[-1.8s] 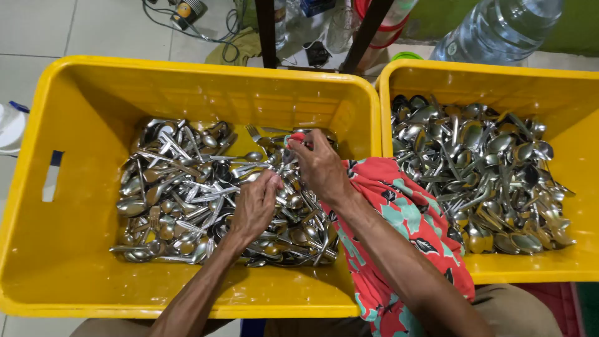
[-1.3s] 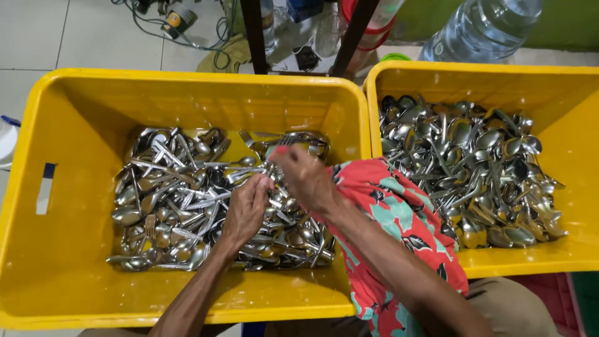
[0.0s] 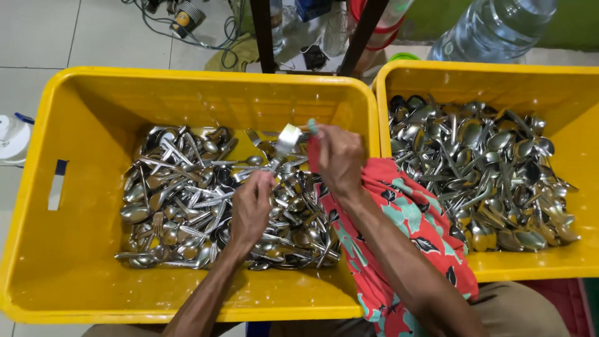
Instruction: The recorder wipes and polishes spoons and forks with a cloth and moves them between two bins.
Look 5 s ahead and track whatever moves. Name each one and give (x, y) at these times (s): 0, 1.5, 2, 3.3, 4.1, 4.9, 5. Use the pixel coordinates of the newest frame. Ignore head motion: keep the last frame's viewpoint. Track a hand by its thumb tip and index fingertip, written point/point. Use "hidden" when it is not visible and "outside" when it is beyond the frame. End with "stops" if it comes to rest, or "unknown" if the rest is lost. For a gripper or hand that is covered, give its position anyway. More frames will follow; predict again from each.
red floral cloth: (409, 229) (393, 226) (394, 225) (400, 233) (402, 228) (394, 233) (395, 229)
steel fork: (276, 161) (289, 155) (296, 163) (299, 178) (306, 189) (320, 169) (310, 165)
left hand: (267, 177)/(275, 188) (291, 181)/(293, 172) (294, 179)/(304, 194) (287, 177)/(299, 185) (288, 172)/(304, 180) (290, 169)/(307, 167) (308, 187)/(312, 181)
right hand: (320, 129)/(311, 125) (294, 165)/(291, 162) (293, 160)/(290, 169) (300, 209)/(293, 195) (322, 161)/(321, 174) (337, 133)/(329, 139) (318, 136)/(313, 146)

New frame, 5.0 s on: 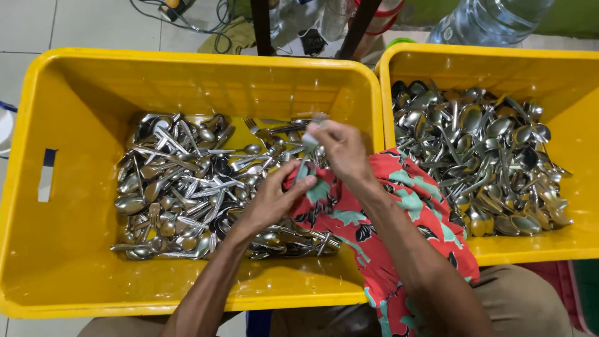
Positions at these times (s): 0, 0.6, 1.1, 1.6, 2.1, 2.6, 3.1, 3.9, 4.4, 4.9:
red floral cloth: (393, 220) (384, 202) (403, 221) (424, 208) (420, 221) (416, 217) (413, 221) (405, 213) (397, 212) (400, 210)
steel fork: (307, 157) (276, 149) (305, 158) (278, 138) (285, 168) (288, 174) (283, 167) (288, 172) (293, 172) (291, 154)
left hand: (305, 180)/(309, 173) (275, 154)/(289, 156) (304, 167)/(315, 179) (284, 151)/(307, 159) (276, 177)/(297, 187) (281, 187)/(292, 190) (273, 172)/(285, 182) (291, 178)/(294, 169) (294, 177)/(288, 173) (286, 150)/(288, 149)
right hand: (314, 128)/(309, 138) (425, 134)/(418, 137) (441, 151)/(454, 112) (427, 165)/(404, 145) (342, 144)/(345, 118) (316, 143)/(317, 132) (321, 144)/(316, 142) (313, 152)/(307, 153) (304, 161)/(300, 152) (300, 155)/(295, 150)

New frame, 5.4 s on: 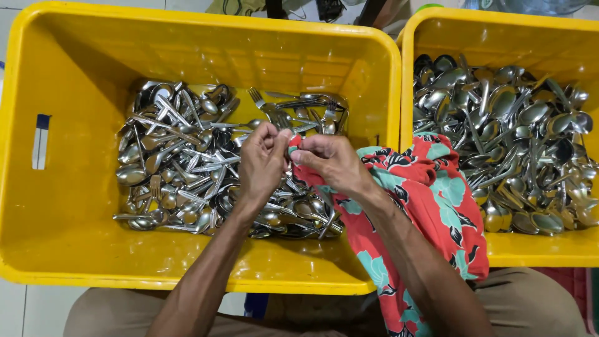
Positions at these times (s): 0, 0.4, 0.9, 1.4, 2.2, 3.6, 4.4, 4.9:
red floral cloth: (416, 206) (420, 210) (416, 206) (386, 212) (386, 205) (414, 216) (416, 213) (402, 221)
steel fork: (288, 133) (266, 135) outside hidden hidden hidden hidden hidden
steel spoon: hidden hidden hidden hidden hidden hidden (238, 165) (290, 175)
left hand: (285, 131)/(285, 141) (248, 116)/(250, 126) (319, 54)/(324, 35) (284, 158)/(294, 156) (333, 170)/(329, 139) (228, 150)/(230, 164) (205, 150)/(209, 163) (254, 146)/(248, 162)
right hand: (298, 151)/(294, 152) (287, 160)/(293, 174) (306, 144)/(294, 140) (363, 117)/(354, 122) (364, 82)/(353, 79) (301, 138)/(298, 114) (331, 114)/(330, 110) (287, 157)/(279, 157)

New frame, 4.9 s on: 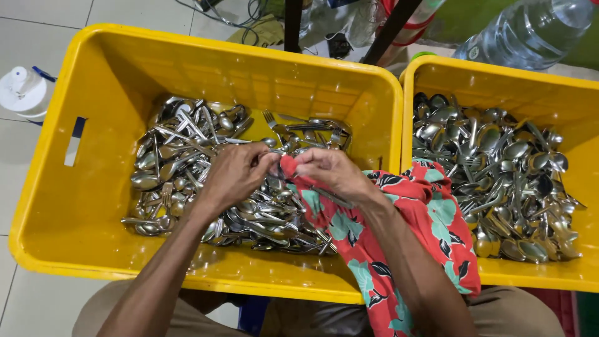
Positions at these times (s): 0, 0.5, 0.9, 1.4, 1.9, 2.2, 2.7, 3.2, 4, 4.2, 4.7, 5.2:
red floral cloth: (404, 229) (414, 230) (416, 228) (416, 227) (414, 232) (410, 232) (413, 234) (418, 234) (411, 233) stops
steel spoon: (304, 183) (284, 178) (276, 174) (322, 134) (263, 154) (264, 153) (289, 175) (280, 161) (292, 167) (294, 165) (277, 168) (278, 171)
left hand: (275, 154)/(267, 168) (258, 153)/(259, 163) (248, 148)/(246, 158) (319, 201)/(321, 207) (252, 142)/(277, 141) (262, 159)/(279, 159) (286, 173)/(295, 191) (275, 167)/(283, 170) (283, 176)/(286, 160) (289, 172)/(291, 168) (263, 146)/(291, 146) (264, 141)/(279, 149)
right hand: (303, 166)/(295, 166) (295, 183)/(293, 188) (294, 183)/(298, 192) (332, 139)/(320, 145) (286, 174)/(285, 179) (311, 147)/(312, 136) (306, 162)/(310, 160) (329, 136)/(331, 131) (314, 142)/(312, 134) (307, 151)/(304, 153) (288, 166)/(279, 148) (281, 175)/(280, 192)

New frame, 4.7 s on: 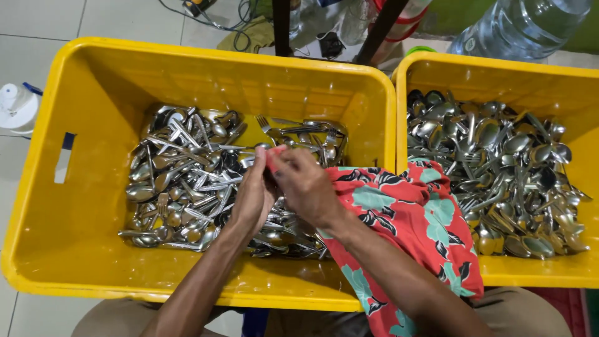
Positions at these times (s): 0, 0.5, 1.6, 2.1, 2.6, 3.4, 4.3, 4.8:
red floral cloth: (407, 234) (409, 237) (411, 238) (414, 236) (413, 237) (414, 237) (418, 230) (421, 231)
steel spoon: (271, 173) (273, 177) (279, 167) (279, 170) (300, 190) (265, 135) hidden hidden
left hand: (257, 152)/(285, 150) (257, 147)/(273, 154) (278, 179)/(285, 188) (281, 185)/(287, 186) (277, 165)/(269, 144) (220, 129)/(230, 123) (198, 151)/(196, 147) (186, 115)/(182, 116)
right hand: (282, 172)/(272, 154) (276, 180)/(276, 197) (293, 162)/(294, 157) (299, 156)/(299, 151) (294, 164)/(292, 160) (282, 185)/(292, 188) (320, 138)/(328, 141) (320, 142)/(323, 144)

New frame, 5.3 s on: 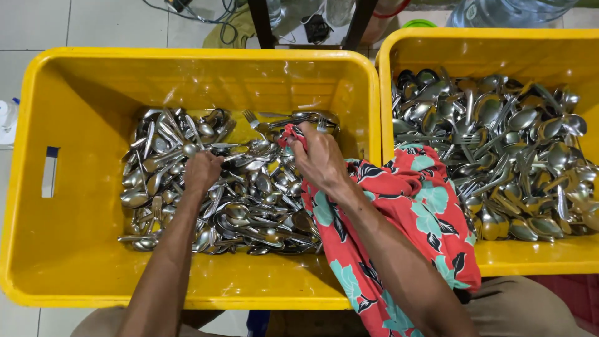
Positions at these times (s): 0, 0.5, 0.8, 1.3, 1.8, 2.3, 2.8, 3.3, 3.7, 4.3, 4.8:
red floral cloth: (404, 220) (405, 220) (397, 217) (385, 222) (376, 228) (387, 226) (398, 229) (400, 228) (400, 223) (395, 230) (399, 226)
steel spoon: hidden hidden (214, 148) (242, 168) (223, 141) (229, 145) (256, 155) (264, 166) (264, 166) (260, 165) (264, 168)
left hand: (221, 158)/(217, 164) (201, 153)/(199, 160) (197, 163)/(197, 168) (242, 160)/(251, 171) (248, 165)/(245, 168) (223, 161)/(237, 174) (245, 170)/(257, 179) (254, 177)/(262, 194) (253, 178)/(263, 195) (251, 175)/(256, 191) (255, 183)/(256, 194)
right hand: (295, 139)/(299, 136) (294, 137)/(294, 128) (290, 138)/(295, 114) (283, 158)/(279, 145) (273, 165)/(269, 152) (281, 163)/(276, 162) (304, 127)/(300, 128) (276, 148)/(282, 148) (280, 143)/(285, 142) (272, 157)/(261, 141) (287, 145)/(272, 134)

